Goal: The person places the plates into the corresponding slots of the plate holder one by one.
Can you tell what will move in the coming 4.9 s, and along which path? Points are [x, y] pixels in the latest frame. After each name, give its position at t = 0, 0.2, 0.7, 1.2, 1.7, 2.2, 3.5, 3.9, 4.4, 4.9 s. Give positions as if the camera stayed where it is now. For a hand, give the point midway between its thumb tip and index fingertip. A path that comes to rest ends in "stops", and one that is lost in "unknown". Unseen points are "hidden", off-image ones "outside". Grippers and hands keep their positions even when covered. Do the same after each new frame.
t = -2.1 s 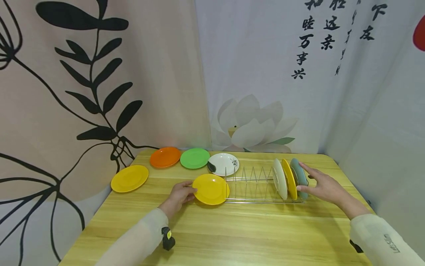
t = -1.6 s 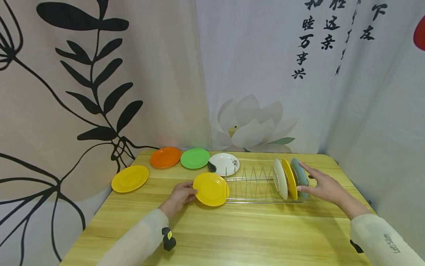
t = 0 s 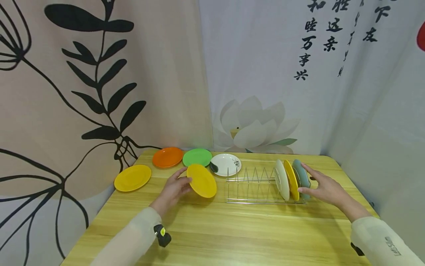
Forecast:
yellow plastic plate: [202, 181] [200, 176] [207, 159] [224, 153] [244, 152] [258, 156] [271, 180] stops
left hand: [186, 172] [184, 167] [191, 152] [208, 145] [230, 143] [247, 147] [252, 159] [231, 153] [186, 157] [141, 170]

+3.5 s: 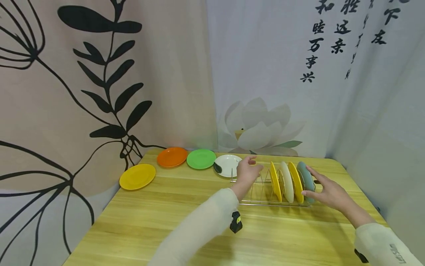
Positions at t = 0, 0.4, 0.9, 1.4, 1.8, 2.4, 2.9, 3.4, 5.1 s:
left hand: [257, 161] [236, 154] [191, 157] [147, 169] [130, 177] [124, 184] stops

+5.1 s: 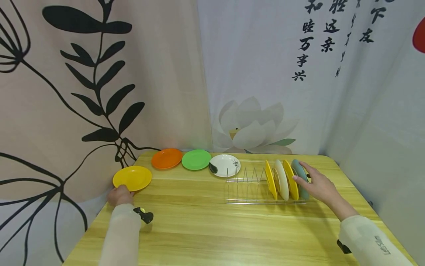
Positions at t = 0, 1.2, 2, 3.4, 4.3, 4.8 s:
yellow plastic plate: hidden [132, 177] [131, 178] [160, 160] [200, 151] [222, 150]
right hand: [292, 169] [304, 167] [307, 181] [306, 186] stops

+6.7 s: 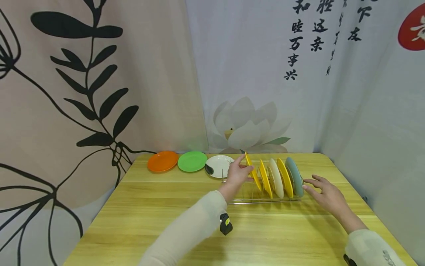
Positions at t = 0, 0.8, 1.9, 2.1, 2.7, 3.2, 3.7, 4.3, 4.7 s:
left hand: [245, 160] [233, 157] [201, 160] [198, 162] [196, 169] [198, 169] [199, 168] [202, 167] [207, 167]

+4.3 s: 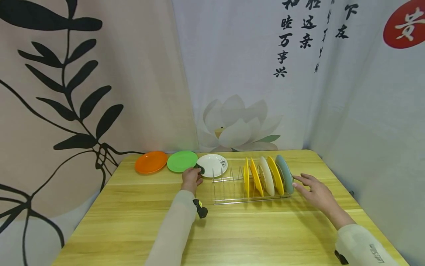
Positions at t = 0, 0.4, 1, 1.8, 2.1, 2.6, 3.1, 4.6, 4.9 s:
white plate with black pattern: [212, 165] [213, 164] [216, 163] [220, 162] [221, 162] [222, 161] [224, 161] [204, 164] [198, 157]
left hand: [192, 167] [198, 167] [202, 168] [203, 164] [205, 165] [204, 165] [206, 164] [187, 159] [181, 151]

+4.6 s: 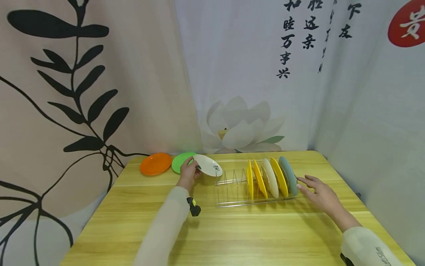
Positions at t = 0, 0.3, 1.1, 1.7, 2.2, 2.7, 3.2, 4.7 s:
white plate with black pattern: [208, 166] [202, 158] [223, 156] [233, 167] [239, 174] [239, 181] stops
left hand: [191, 160] [185, 152] [207, 148] [221, 156] [230, 161] [228, 167] [218, 163] [163, 173]

